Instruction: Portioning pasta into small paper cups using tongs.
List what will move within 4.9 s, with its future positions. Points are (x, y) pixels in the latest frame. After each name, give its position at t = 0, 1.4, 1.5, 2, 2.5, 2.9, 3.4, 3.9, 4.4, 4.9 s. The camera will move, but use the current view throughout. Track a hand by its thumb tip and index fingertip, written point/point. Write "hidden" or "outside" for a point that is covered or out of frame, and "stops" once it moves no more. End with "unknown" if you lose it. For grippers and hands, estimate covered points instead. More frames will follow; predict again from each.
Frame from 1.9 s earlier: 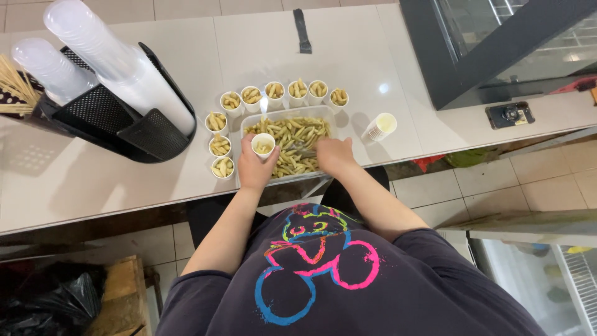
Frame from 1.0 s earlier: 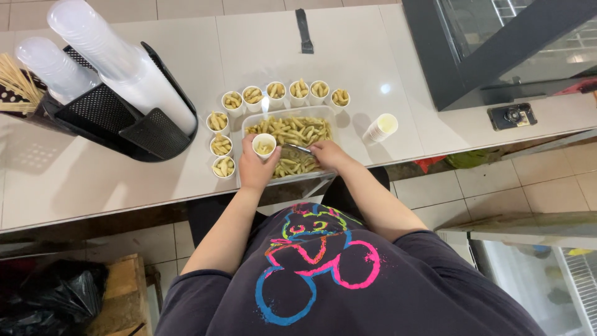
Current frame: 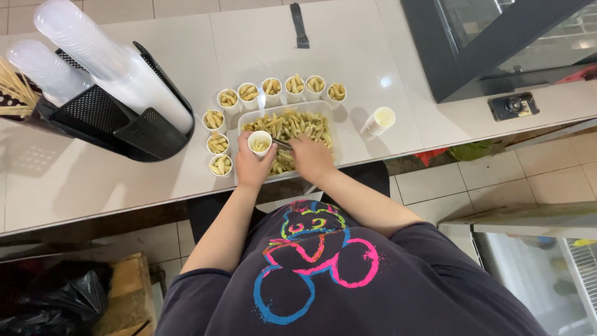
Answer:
metal tongs: (286, 146) (301, 152) (298, 155) (316, 132) (308, 134) (307, 134) (313, 131) (305, 150) (305, 148) (334, 150)
right hand: (294, 153)/(291, 146) (310, 161)/(312, 158) (307, 168)/(308, 165) (322, 141)/(325, 134) (316, 141)/(317, 138) (321, 143)/(319, 133) (323, 143)/(321, 133) (316, 157)/(313, 149) (320, 158)/(314, 153) (347, 144)/(346, 146)

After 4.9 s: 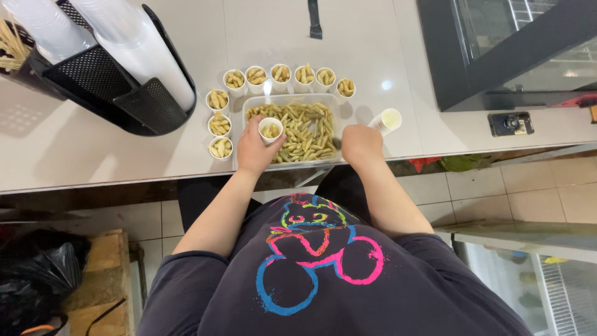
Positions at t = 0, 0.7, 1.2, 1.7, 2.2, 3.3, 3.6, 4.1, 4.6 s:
metal tongs: (340, 144) (317, 150) (304, 147) (314, 128) (318, 115) (296, 122) (292, 120) (301, 118) (296, 128)
right hand: (353, 139)/(352, 140) (319, 149)/(320, 146) (304, 142)/(304, 145) (321, 127)/(317, 132) (328, 124)/(330, 119) (304, 136)/(306, 127) (297, 137)/(302, 131) (312, 134)/(313, 123) (308, 146)/(309, 133)

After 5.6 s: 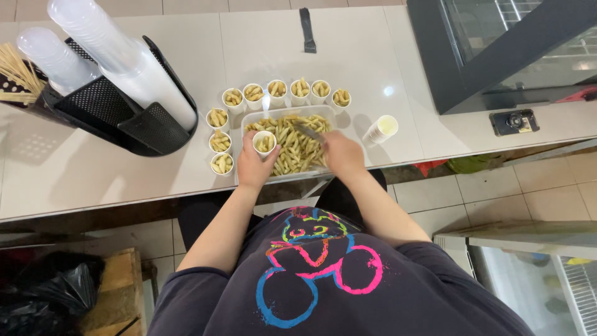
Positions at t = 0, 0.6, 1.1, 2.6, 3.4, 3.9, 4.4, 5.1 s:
metal tongs: (314, 135) (316, 153) (332, 153) (308, 141) (314, 144) (306, 133) (302, 127) (323, 127)
right hand: (324, 147)/(318, 138) (329, 158)/(326, 153) (349, 148)/(348, 150) (319, 145)/(311, 145) (328, 152)/(326, 148) (320, 144)/(319, 137) (320, 138)/(317, 128) (334, 138)/(333, 133)

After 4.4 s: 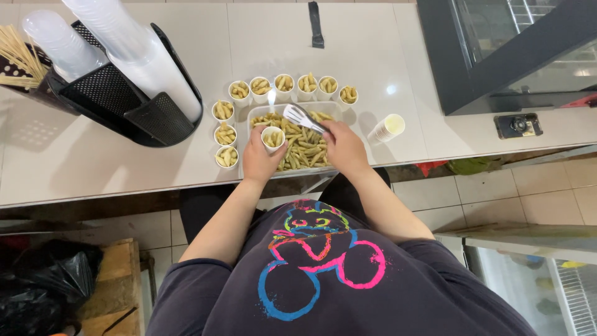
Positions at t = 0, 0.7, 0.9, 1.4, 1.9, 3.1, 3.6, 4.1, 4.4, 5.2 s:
metal tongs: (309, 122) (329, 124) (321, 141) (340, 137) (333, 149) (305, 154) (310, 137) (331, 120) (321, 121) (296, 151)
right hand: (326, 134)/(323, 124) (340, 134)/(339, 129) (338, 148)/(336, 144) (356, 137)/(354, 139) (349, 147)/(348, 152) (305, 150)/(306, 156) (320, 140)/(319, 149) (344, 136)/(343, 129) (332, 131)/(327, 119) (310, 161)/(307, 158)

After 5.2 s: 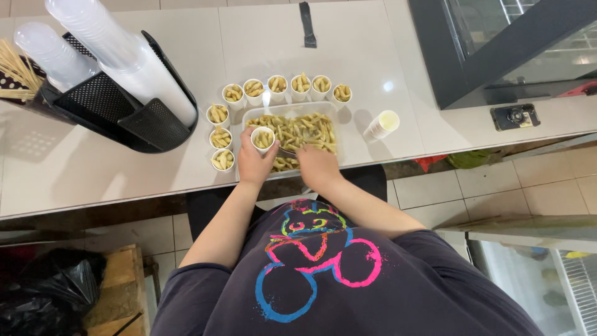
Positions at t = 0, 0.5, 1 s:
metal tongs: (291, 153) (322, 129) (307, 143)
right hand: (306, 162)/(303, 159) (338, 141)/(336, 138) (324, 152)/(322, 150)

